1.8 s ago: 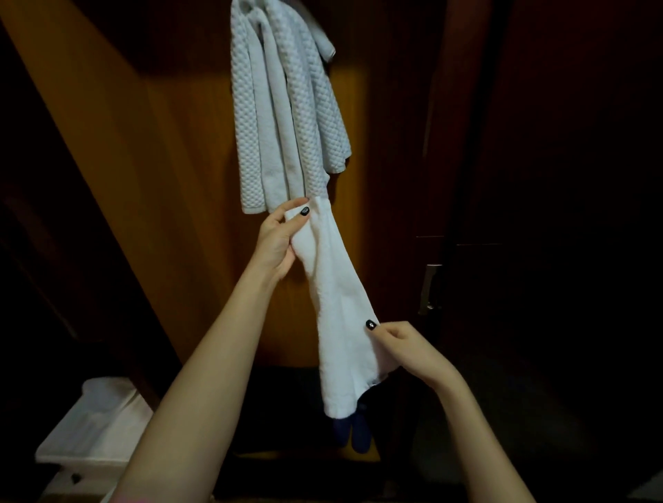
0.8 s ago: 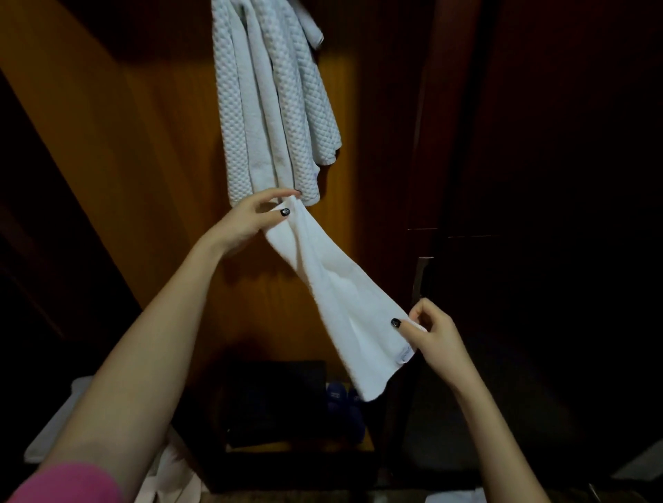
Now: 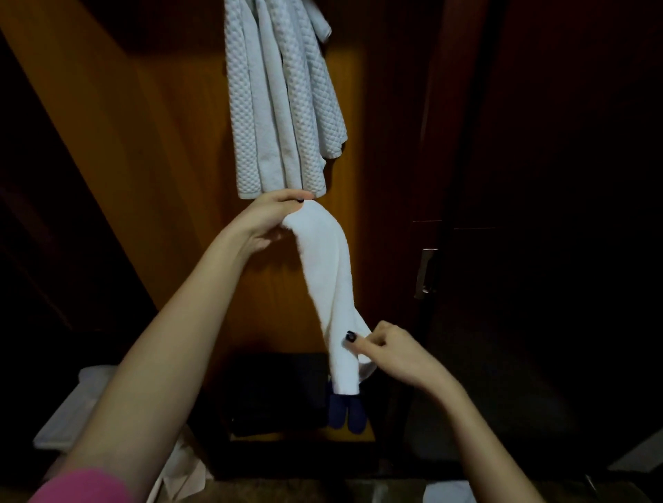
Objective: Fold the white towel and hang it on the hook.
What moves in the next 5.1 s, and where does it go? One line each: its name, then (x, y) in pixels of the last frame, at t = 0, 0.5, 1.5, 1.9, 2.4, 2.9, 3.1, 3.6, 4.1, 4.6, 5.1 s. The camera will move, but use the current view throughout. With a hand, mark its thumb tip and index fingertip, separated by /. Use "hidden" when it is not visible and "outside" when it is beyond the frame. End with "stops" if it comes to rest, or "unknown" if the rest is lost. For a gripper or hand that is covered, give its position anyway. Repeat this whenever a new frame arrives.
small white towel: (331, 285) (333, 272) (346, 265) (358, 280) (374, 277) (373, 276) (364, 263) (296, 140) outside outside outside
left hand: (303, 209)/(313, 200) (300, 200)/(309, 192) (286, 208)/(288, 200) (287, 230)/(285, 218) (289, 236)/(287, 224) (286, 229)/(292, 218) (281, 223)/(283, 205) (203, 117)/(200, 111) outside outside outside
right hand: (342, 334)/(369, 369) (334, 326)/(355, 341) (391, 326)/(396, 315) (407, 317)/(407, 301) (454, 302)/(440, 293) (452, 283)/(442, 274) (445, 266)/(439, 255) (382, 128)/(378, 129) outside outside outside

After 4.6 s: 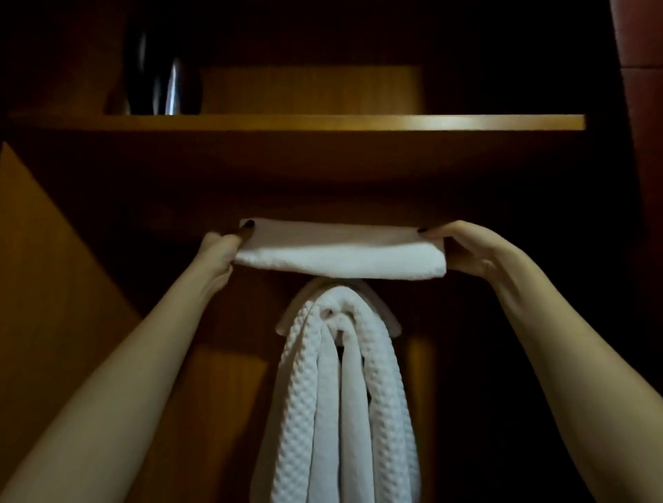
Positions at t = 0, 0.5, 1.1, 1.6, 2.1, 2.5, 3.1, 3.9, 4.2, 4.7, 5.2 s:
small white towel: (340, 250) (337, 284) (336, 273) (336, 273) (336, 273) (339, 274) (393, 324) stops
left hand: (251, 226)/(251, 230) (264, 289)/(271, 281) (268, 286)/(271, 268) unknown
right hand: (419, 240)/(409, 241) (407, 286)/(399, 289) (405, 275)/(397, 270) unknown

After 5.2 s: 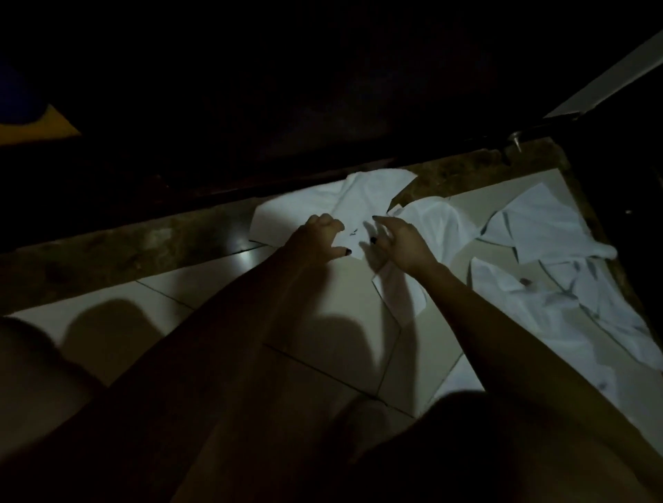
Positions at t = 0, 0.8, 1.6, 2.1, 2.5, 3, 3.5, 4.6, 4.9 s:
white towel with blue flower: (334, 205) (320, 218) hidden hidden hidden hidden hidden hidden hidden
left hand: (348, 252)/(338, 228) (312, 223)/(293, 227) unknown
right hand: (374, 238)/(377, 221) (353, 225)/(354, 228) unknown

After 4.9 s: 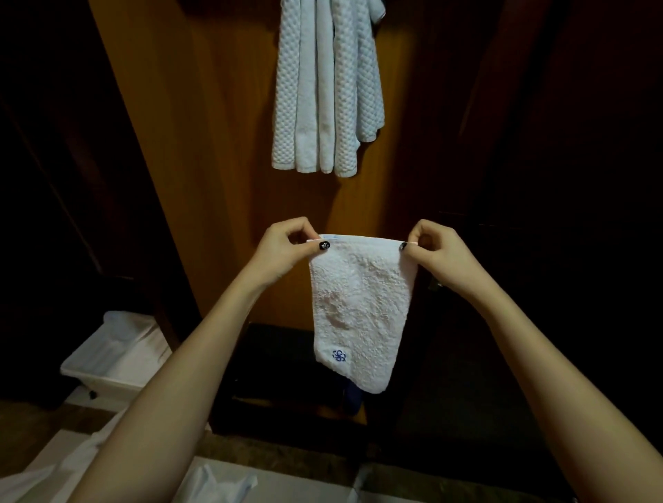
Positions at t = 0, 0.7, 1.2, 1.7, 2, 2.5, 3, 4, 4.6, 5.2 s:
white towel with blue flower: (360, 308) (361, 313) (360, 334) (354, 334) (349, 332) (354, 316) (383, 312) (417, 306) (410, 303) (415, 298)
left hand: (328, 245)/(318, 247) (337, 261)/(334, 252) (334, 258)/(332, 262) (349, 269)/(352, 260) (350, 261)/(357, 254) (353, 258)/(355, 242) (359, 249)/(359, 245) (393, 312)/(398, 315) (381, 308)/(380, 302) (393, 336)/(382, 335)
right hand: (401, 246)/(411, 250) (410, 254)/(422, 259) (408, 282)/(408, 281) (377, 279)/(375, 280) (364, 262)/(367, 265) (383, 265)/(391, 268) (384, 250)/(383, 239) (440, 220)/(430, 222) (453, 220)/(443, 225) (439, 224)/(437, 224)

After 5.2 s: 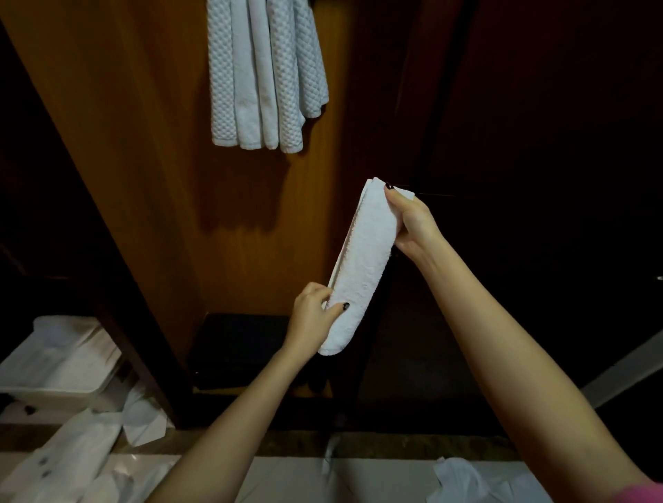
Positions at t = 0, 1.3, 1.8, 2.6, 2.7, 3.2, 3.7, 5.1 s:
white towel with blue flower: (363, 264) (276, 47) outside outside outside outside outside hidden
left hand: (345, 302)/(335, 302) (176, 43)/(186, 31) outside outside outside outside outside (351, 211)/(359, 194)
right hand: (381, 191)/(379, 192) (376, 33)/(359, 18) outside outside outside outside outside (395, 232)/(409, 211)

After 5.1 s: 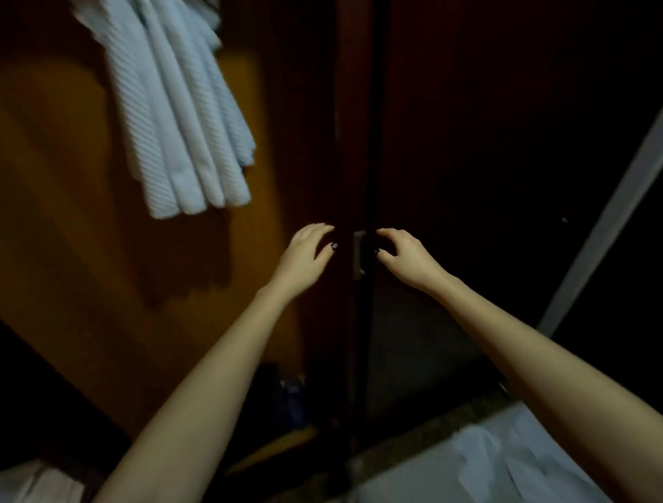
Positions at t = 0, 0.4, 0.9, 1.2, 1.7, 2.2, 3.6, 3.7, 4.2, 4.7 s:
small white towel: (477, 459) (477, 459) (477, 459) (477, 459) (477, 459) (471, 459) (554, 293) (562, 283) (574, 261) (459, 295)
left hand: (331, 244)/(330, 225) (471, 361)/(468, 343) (492, 403)/(493, 393) (485, 432)/(483, 423) (473, 458)/(478, 453) (470, 466)/(470, 462) (547, 257)/(546, 262) (549, 248)/(548, 252) (575, 217)/(555, 213) (434, 235)/(428, 234)
right hand: (378, 251)/(381, 228) (511, 388)/(517, 372) (519, 426)/(528, 418) (502, 459)/(511, 453) (489, 476)/(497, 475) (476, 469)/(480, 478) (607, 283)/(603, 292) (616, 275)/(612, 281) (588, 230)/(576, 231) (464, 239)/(471, 251)

